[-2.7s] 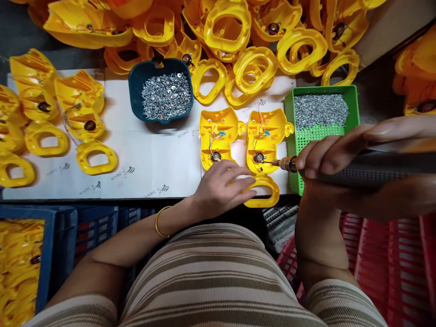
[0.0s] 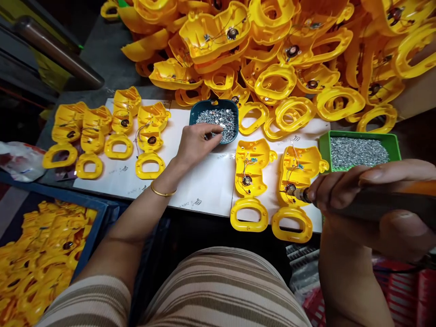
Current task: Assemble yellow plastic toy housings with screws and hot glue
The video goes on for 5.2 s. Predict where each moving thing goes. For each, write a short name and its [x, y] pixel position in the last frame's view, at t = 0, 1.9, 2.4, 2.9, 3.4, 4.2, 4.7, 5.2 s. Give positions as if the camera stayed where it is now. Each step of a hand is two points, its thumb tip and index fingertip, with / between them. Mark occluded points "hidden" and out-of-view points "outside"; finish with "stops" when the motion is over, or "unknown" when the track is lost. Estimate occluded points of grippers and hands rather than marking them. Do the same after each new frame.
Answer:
electric screwdriver: [378, 202] [346, 200] [332, 199] [327, 196] [326, 196] [318, 181] [322, 179] [369, 182]
left hand: [220, 135]/[225, 132] [253, 186]/[256, 185] [255, 189]/[255, 190] [254, 190]/[255, 192] [257, 193]/[259, 188] [252, 198]/[245, 170] [254, 200]/[248, 166] [260, 202]/[257, 175]

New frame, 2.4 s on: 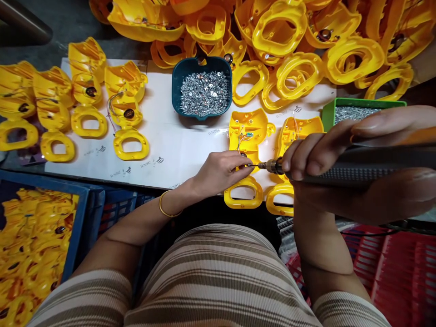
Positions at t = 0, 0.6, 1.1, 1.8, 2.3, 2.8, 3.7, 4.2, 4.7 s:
electric screwdriver: [364, 167] [353, 164] [351, 164] [335, 148] [337, 146] [402, 146] [404, 153] [383, 162] [359, 172]
yellow toy housing with loop handle: [246, 154] [246, 154] [246, 154] [244, 155] [245, 155] [254, 162] [251, 160] stops
left hand: [253, 165]/[252, 167] [252, 167]/[252, 169] [255, 169]/[256, 164] [249, 176]/[242, 145] [252, 177]/[246, 141] [258, 179]/[255, 150] [213, 91]/[213, 95] [242, 155]/[240, 158] [249, 176]/[252, 174]

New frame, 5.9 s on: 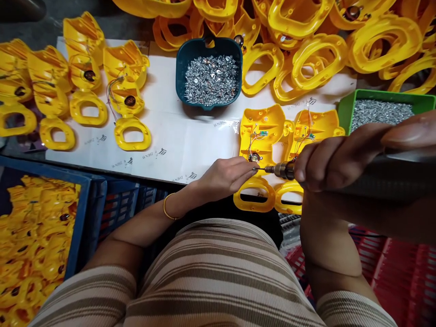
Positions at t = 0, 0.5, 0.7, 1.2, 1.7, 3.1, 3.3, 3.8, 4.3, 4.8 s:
electric screwdriver: hidden hidden [367, 160] [344, 148] [343, 147] outside stops
blue hot glue gun: hidden hidden hidden [395, 185] [395, 185] hidden hidden hidden [427, 306] [356, 236]
yellow toy housing with loop handle: [258, 154] [258, 154] [257, 157] [257, 156] [258, 154] [265, 152] [258, 149] [258, 141] [254, 142] [254, 142]
yellow toy housing with loop handle: [301, 154] [301, 154] [301, 154] [301, 154] [301, 154] [291, 183] [270, 184] [260, 183] [260, 183] [255, 182]
left hand: [255, 170]/[259, 168] [255, 170]/[258, 160] [253, 172]/[240, 135] [257, 175]/[243, 142] [254, 171]/[246, 150] [243, 193]/[250, 194] [229, 184]/[240, 188] [234, 170]/[254, 161] [282, 206]/[300, 161] [293, 206]/[300, 160]

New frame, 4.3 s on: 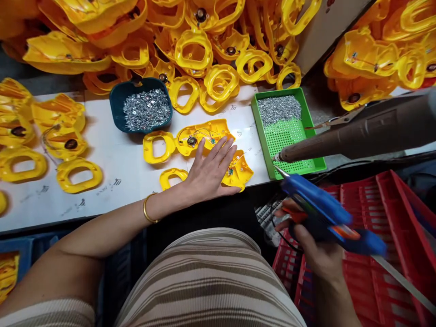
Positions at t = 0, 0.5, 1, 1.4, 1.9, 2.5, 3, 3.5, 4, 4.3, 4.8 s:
blue hot glue gun: [324, 211] [287, 187] [283, 185] [284, 186] [285, 187] [300, 190] [272, 148] [266, 146] [266, 148] [266, 148] [402, 252]
left hand: [239, 188]/[237, 147] [246, 184]/[236, 146] [245, 184]/[236, 146] [244, 184]/[238, 148] [245, 185]/[237, 148] [245, 187]/[237, 149] [233, 150]/[222, 120] [234, 150]/[222, 120] [234, 150]/[223, 121] [233, 151]/[221, 121] [232, 153]/[221, 124]
right hand: [295, 223]/[281, 207] [274, 200]/[266, 197] [269, 197]/[265, 198] [269, 199]/[269, 205] [270, 200]/[278, 219] [289, 207]/[277, 205] [257, 161]/[257, 171] [254, 158]/[255, 167] [255, 160]/[261, 178] [255, 160]/[263, 182] [378, 252]/[343, 222]

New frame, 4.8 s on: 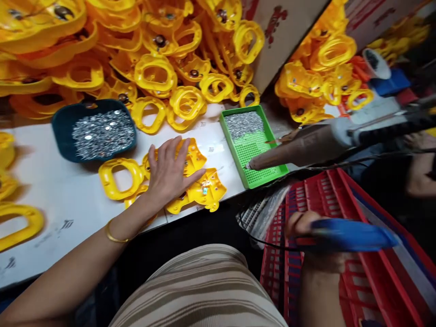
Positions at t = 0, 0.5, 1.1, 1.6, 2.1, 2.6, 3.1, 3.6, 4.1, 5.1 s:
blue hot glue gun: [347, 236] [317, 197] [283, 155] stops
yellow toy housing with loop handle: [158, 167] [162, 159] [162, 159] [162, 159] [162, 159] [162, 159] [162, 159] [162, 159] [162, 159] [170, 162]
yellow toy housing with loop handle: [184, 195] [184, 195] [184, 195] [181, 195] [182, 196] [182, 195] [177, 205] [165, 207] [162, 206] [161, 205]
left hand: [206, 167]/[192, 139] [195, 187]/[179, 156] [190, 196]/[182, 173] [209, 192]/[208, 178] [216, 188]/[213, 188] [217, 187]/[214, 188] [212, 201]/[212, 201] [202, 205]/[204, 185] [197, 197]/[199, 180] [204, 149]/[205, 147]

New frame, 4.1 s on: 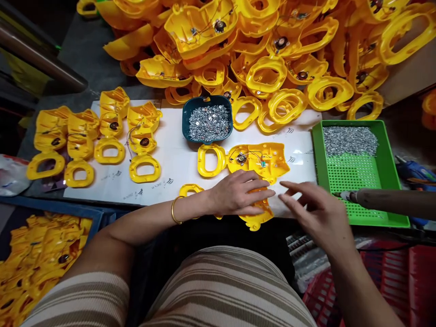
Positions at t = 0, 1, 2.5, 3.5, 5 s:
yellow toy housing with loop handle: [243, 160] [247, 168] [244, 166] [244, 191] outside
yellow toy housing with loop handle: [228, 204] [229, 204] [229, 204] [228, 207] outside
left hand: [266, 212]/[270, 195] [284, 165]/[283, 163] [277, 163]/[274, 166] [309, 216]/[289, 182] outside
right hand: [277, 194]/[275, 182] [291, 160]/[287, 164] [285, 156]/[275, 163] [301, 199]/[279, 184] unknown

